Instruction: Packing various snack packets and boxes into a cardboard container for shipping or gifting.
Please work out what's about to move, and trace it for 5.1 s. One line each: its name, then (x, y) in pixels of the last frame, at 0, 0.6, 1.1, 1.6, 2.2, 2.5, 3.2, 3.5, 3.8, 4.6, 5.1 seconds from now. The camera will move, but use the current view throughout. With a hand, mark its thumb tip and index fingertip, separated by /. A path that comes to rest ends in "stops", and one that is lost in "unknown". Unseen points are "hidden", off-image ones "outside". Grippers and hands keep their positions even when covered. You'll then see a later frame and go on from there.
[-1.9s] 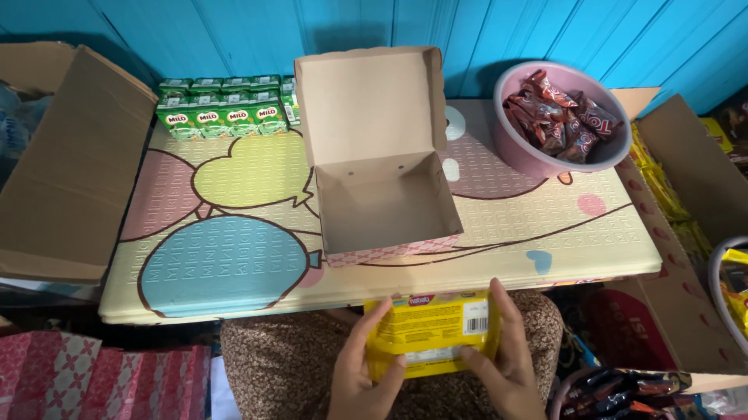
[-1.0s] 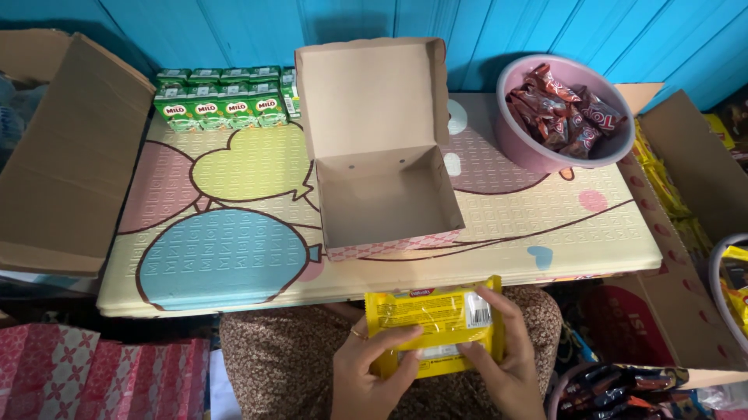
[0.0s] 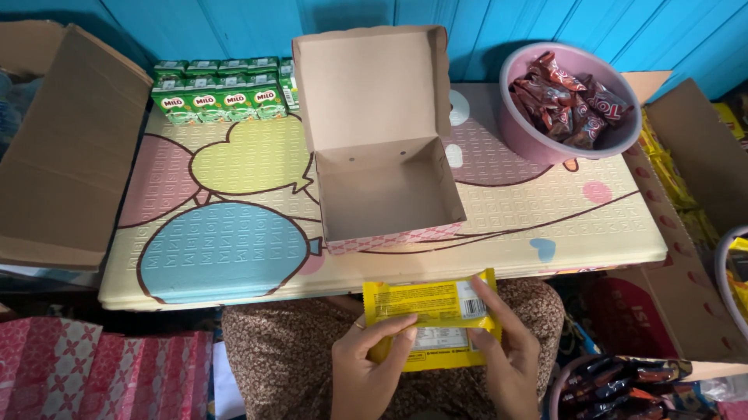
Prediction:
yellow Nabati wafer packet: (430, 322) (432, 325) (433, 332) (436, 334) (425, 338) (425, 336) (428, 340) (433, 342) stops
left hand: (412, 337)/(413, 323) (406, 358)/(408, 309) (393, 341)/(391, 299) (392, 343)/(387, 298) (417, 345)/(370, 288) (410, 341)/(368, 285) (402, 340)/(374, 292) (393, 337)/(400, 334) (386, 333)/(397, 352) (385, 333)/(400, 346) (383, 331)/(399, 344)
right hand: (473, 341)/(476, 284) (481, 344)/(483, 294) (484, 338)/(498, 280) (491, 339)/(501, 284) (435, 344)/(473, 277) (446, 337)/(466, 284) (473, 321)/(468, 287) (483, 318)/(468, 303) (486, 319)/(469, 298) stops

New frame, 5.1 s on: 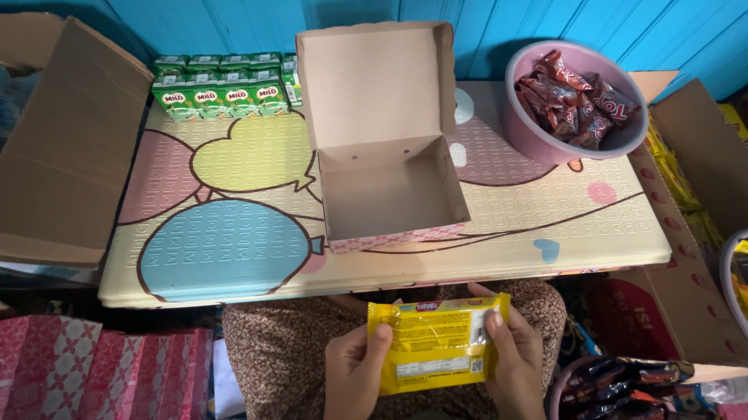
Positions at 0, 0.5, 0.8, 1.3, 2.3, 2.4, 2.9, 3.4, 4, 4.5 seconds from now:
yellow Nabati wafer packet: (437, 343) (437, 345) (438, 347) (437, 345) (438, 348) (438, 348) (432, 328) (463, 330) (462, 311) (455, 310)
left hand: (384, 330)/(401, 343) (376, 328)/(398, 342) (375, 329)/(400, 335) (369, 322)/(396, 329) (374, 324)/(396, 324) (373, 324)/(394, 332) (397, 364)/(406, 351) (456, 401)/(469, 388) (397, 339)/(386, 302) (423, 358)/(419, 328)
right hand: (489, 317)/(471, 294) (503, 311)/(471, 301) (503, 310)/(471, 301) (501, 319)/(473, 299) (500, 325)/(475, 311) (498, 322)/(473, 313) (486, 325)/(466, 297) (505, 342)/(488, 311) (487, 344)/(499, 312) (477, 346)/(483, 302)

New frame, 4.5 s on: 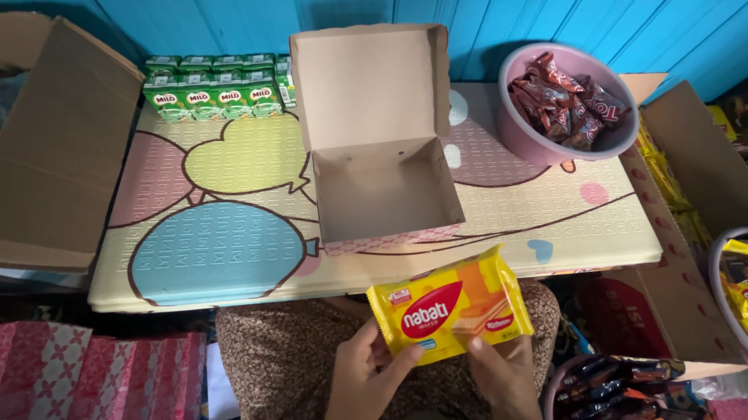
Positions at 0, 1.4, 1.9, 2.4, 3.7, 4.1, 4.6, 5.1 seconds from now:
yellow Nabati wafer packet: (450, 308) (429, 323) (429, 322) (429, 322) (421, 313) (431, 229) (395, 174) (388, 182)
left hand: (418, 357)/(414, 327) (412, 349)/(399, 328) (412, 348)/(398, 329) (413, 349)/(398, 330) (369, 331)/(387, 322) (309, 249)/(322, 242) (303, 193)/(311, 178) (327, 194)/(323, 178)
right hand: (472, 344)/(478, 300) (468, 327)/(468, 305) (468, 327)/(467, 309) (468, 327)/(468, 312) (462, 316)/(456, 294) (477, 234)/(470, 224) (429, 176)/(430, 166) (420, 185)/(416, 169)

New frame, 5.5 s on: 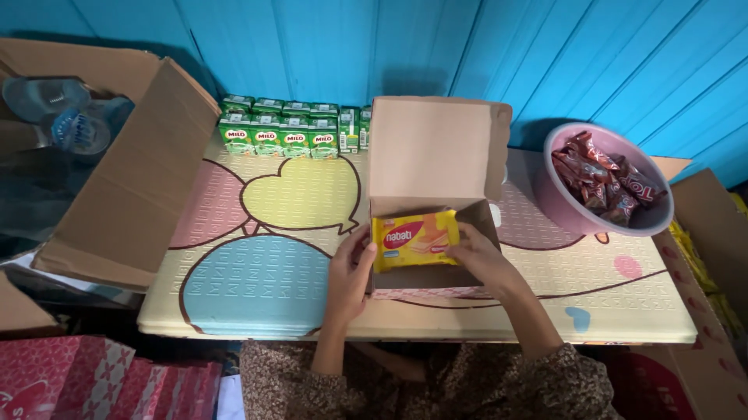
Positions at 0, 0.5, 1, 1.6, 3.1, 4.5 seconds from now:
right hand: (447, 251)/(451, 227) (429, 261)/(439, 229) (430, 255)/(440, 231) (419, 263)/(441, 230) (406, 260)/(385, 246) (404, 256)/(386, 238)

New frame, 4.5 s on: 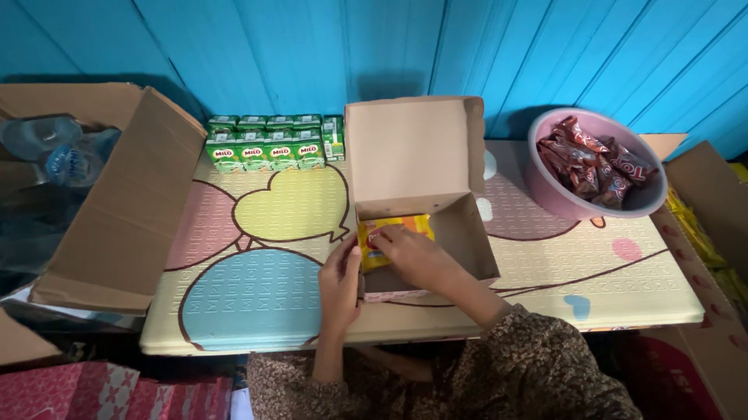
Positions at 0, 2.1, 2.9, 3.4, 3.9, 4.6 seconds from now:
brown Nextar brownies packet: hidden outside outside outside outside (694, 418)
right hand: (395, 257)/(376, 241) outside outside outside outside outside

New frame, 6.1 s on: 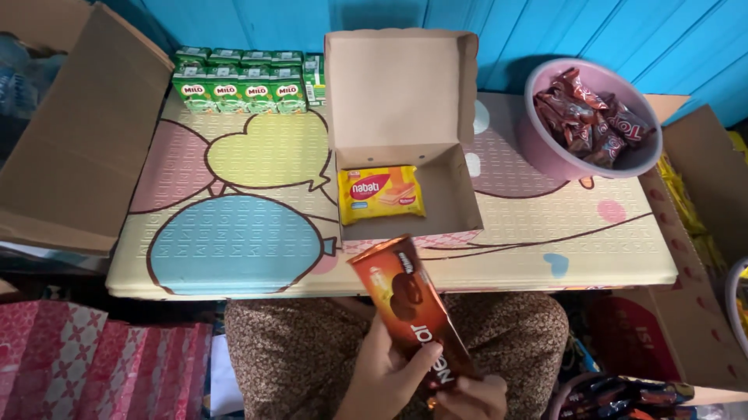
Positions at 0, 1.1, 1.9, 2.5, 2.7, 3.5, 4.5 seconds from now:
brown Nextar brownies packet: (416, 321) (451, 340) (457, 325) (462, 336) (462, 333) (451, 336) (440, 335)
left hand: (433, 353)/(424, 307) (425, 363)/(432, 324) (393, 330)/(397, 314) (428, 345)/(414, 322) (424, 343)/(415, 322) (412, 344)/(408, 327) (358, 326)/(384, 340)
right hand: (434, 394)/(440, 394) (466, 349)/(464, 333) (469, 350)/(482, 324) (441, 352)/(458, 318) (452, 345)/(462, 322) (515, 334)/(496, 349) (533, 333)/(501, 305)

